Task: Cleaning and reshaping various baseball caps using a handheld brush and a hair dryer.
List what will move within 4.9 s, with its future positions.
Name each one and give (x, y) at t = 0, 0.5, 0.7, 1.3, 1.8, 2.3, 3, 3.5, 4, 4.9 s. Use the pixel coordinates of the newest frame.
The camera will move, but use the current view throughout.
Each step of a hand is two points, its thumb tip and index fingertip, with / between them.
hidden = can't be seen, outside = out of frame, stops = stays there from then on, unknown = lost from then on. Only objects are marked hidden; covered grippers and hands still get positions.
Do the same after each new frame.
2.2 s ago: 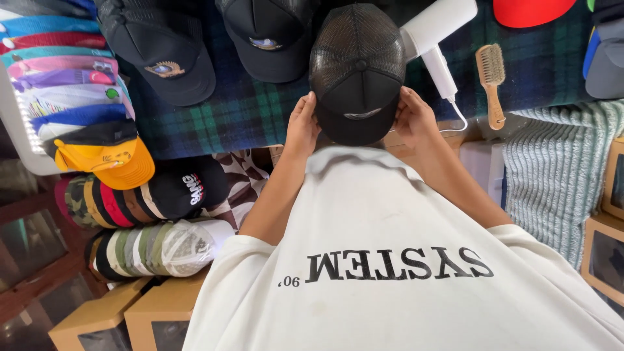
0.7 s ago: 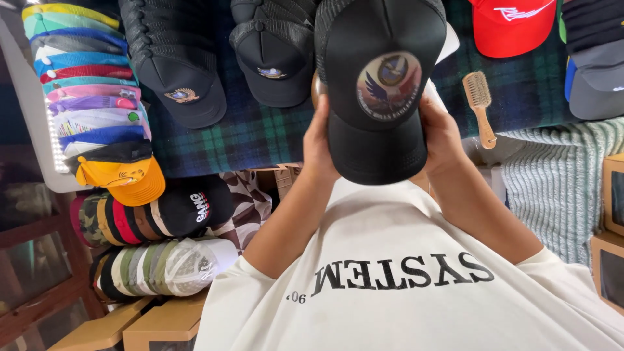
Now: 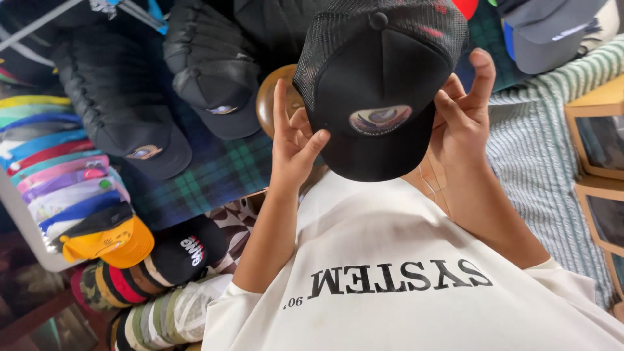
black mesh cap with round eagle logo: (378, 90) (411, 92) (386, 106) (374, 173) (329, 220) (296, 266) (326, 267) (308, 158) (314, 136) (315, 136)
left hand: (320, 132)/(279, 84) (369, 137)/(323, 79) (353, 161)/(315, 112) (326, 186)/(323, 189) (284, 232)/(296, 212) (258, 243)/(277, 231) (287, 233)/(298, 226) (252, 176)/(275, 158) (271, 149)/(282, 157) (268, 138)/(273, 147)
right hand: (437, 97)/(471, 58) (463, 100)/(491, 40) (444, 97)/(442, 46) (420, 108)/(412, 105) (369, 174)/(361, 182) (343, 255)/(320, 220) (358, 198)/(336, 215) (371, 131)/(356, 132) (350, 111)/(348, 113) (344, 94)/(344, 98)

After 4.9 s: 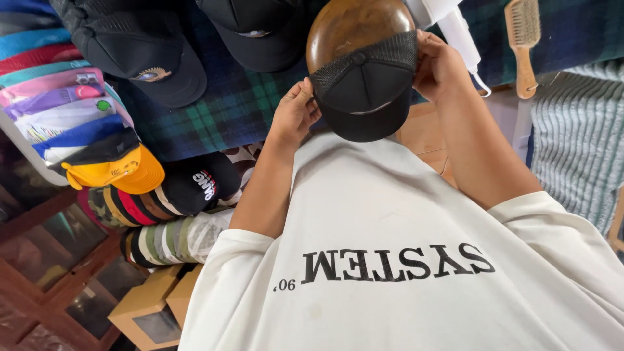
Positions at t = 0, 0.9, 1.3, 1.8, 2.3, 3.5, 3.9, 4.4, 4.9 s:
black mesh cap with round eagle logo: (365, 86) (400, 134) (414, 152) (404, 122) (409, 81) (461, 76) (486, 76) (475, 118) (265, 129)
left hand: (307, 79)/(311, 90) (322, 93)/(362, 101) (340, 107)/(368, 136) (324, 98)/(367, 101) (311, 76)/(338, 46) (350, 70)/(387, 65) (388, 84)/(389, 68) (363, 103)/(381, 86) (206, 135)/(238, 126)
right hand: (416, 33)/(413, 39) (439, 80)/(438, 81) (442, 78)/(426, 84) (473, 60)/(449, 67) (493, 36)/(462, 36) (531, 44)/(500, 41) outside (545, 84)/(528, 12) (342, 76)/(329, 47)

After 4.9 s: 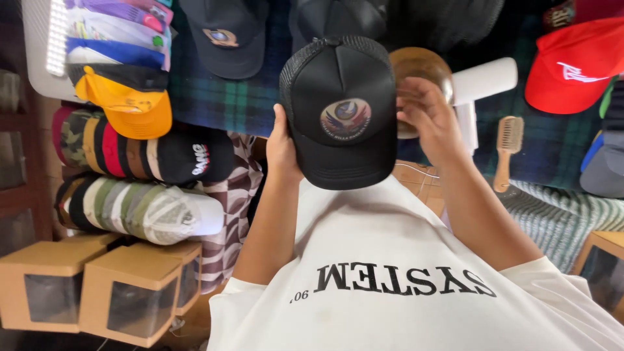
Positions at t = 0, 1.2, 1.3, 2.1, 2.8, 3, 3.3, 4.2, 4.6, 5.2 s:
black mesh cap with round eagle logo: (340, 112) (229, 45) stops
black mesh cap with small emblem: (336, 20) (336, 20) (336, 20) (336, 20) (327, 45) (304, 40) (332, 108) (409, 108) stops
left hand: (280, 99)/(305, 107) (202, 56)/(193, 45) (215, 63)/(195, 46) (255, 78)/(254, 68) (290, 70)/(295, 67) (257, 60)/(267, 58) (290, 63)/(294, 61) (375, 140)/(346, 119) (374, 140)/(343, 123) (387, 147)/(352, 131)
right hand: (410, 103)/(408, 79) (266, 52)/(281, 29) (261, 53)/(272, 17) (324, 86)/(322, 76) (351, 91)/(361, 81) (374, 101)/(352, 91) (384, 92)/(367, 84) (424, 46)/(412, 44) (437, 38)/(421, 44) (463, 101)/(458, 76)

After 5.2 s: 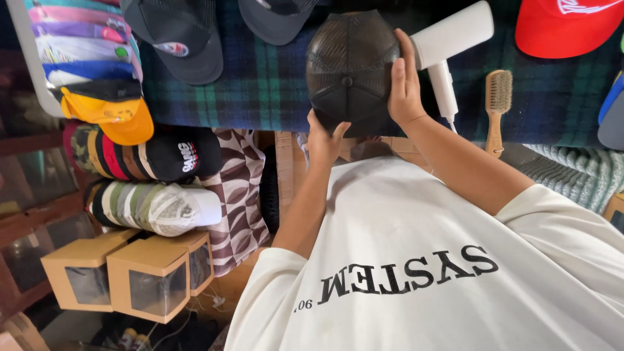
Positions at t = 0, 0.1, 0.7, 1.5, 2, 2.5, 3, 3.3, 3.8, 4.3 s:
wooden hand brush: (497, 109) (497, 109) (497, 109) (497, 109) (497, 109) (497, 109) (497, 109) (497, 109) (497, 109) (506, 99)
left hand: (347, 122)/(314, 109) (347, 123)/(315, 110) (345, 120)/(299, 85) (343, 49)/(340, 24) (339, 43)/(333, 14) (299, 57)/(311, 43) (322, 120)/(314, 124) (326, 116)/(320, 119) (313, 112)/(316, 107) (350, 80)/(347, 59)
right hand: (400, 61)/(398, 32) (401, 61)/(399, 35) (370, 110)/(391, 105) (390, 44)/(389, 26) (383, 49)/(390, 25) (397, 97)/(396, 84) (373, 116)/(382, 105) (379, 121)/(384, 108) (450, 136)/(447, 121) (503, 114)/(508, 115)

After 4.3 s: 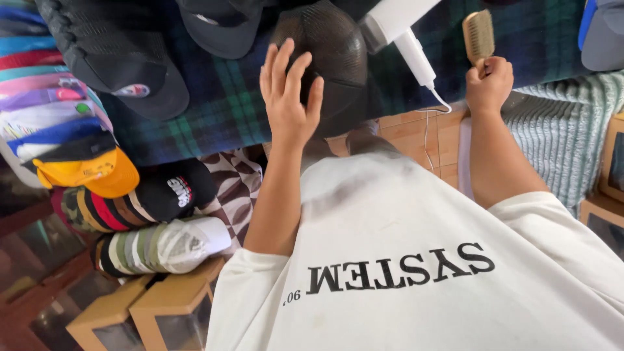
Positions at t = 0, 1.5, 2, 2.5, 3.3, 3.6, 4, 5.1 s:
black mesh cap with small emblem: (327, 70) (324, 59) (320, 72) (320, 65) (338, 66) (341, 68) (337, 63) (342, 70)
wooden hand brush: (480, 49) (352, 75) (347, 16) (372, 53) (408, 108) (391, 10) (406, 41) (378, 6)
left hand: (316, 76)/(307, 56) (340, 97)/(288, 69) (337, 110)/(289, 70) (313, 116)/(293, 72) (297, 117)/(293, 32) (298, 118)/(288, 39) (296, 115)/(284, 36) (299, 112)/(285, 38)
right hand: (481, 64)/(486, 64) (371, 74)/(382, 77) (357, 41)/(375, 37) unknown

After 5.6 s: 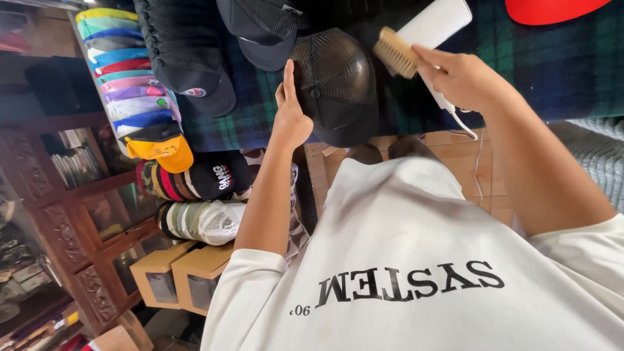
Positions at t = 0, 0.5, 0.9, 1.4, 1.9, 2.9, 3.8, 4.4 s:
black mesh cap with small emblem: (333, 88) (333, 87) (332, 83) (319, 86) (314, 100) (328, 95) (324, 105) (325, 97)
wooden hand brush: (405, 57) (391, 135) (368, 37) (378, 139) (366, 138) (345, 138) (369, 110) (342, 136)
left hand: (298, 124)/(286, 61) (295, 125)/(286, 59) (292, 124)/(287, 60) (291, 121)/(286, 62) (291, 120)/(286, 66) (322, 77)/(318, 46) stops
right hand: (424, 68)/(413, 50) (408, 147)/(405, 124) (380, 50)/(378, 34) (380, 153)/(389, 130) unknown

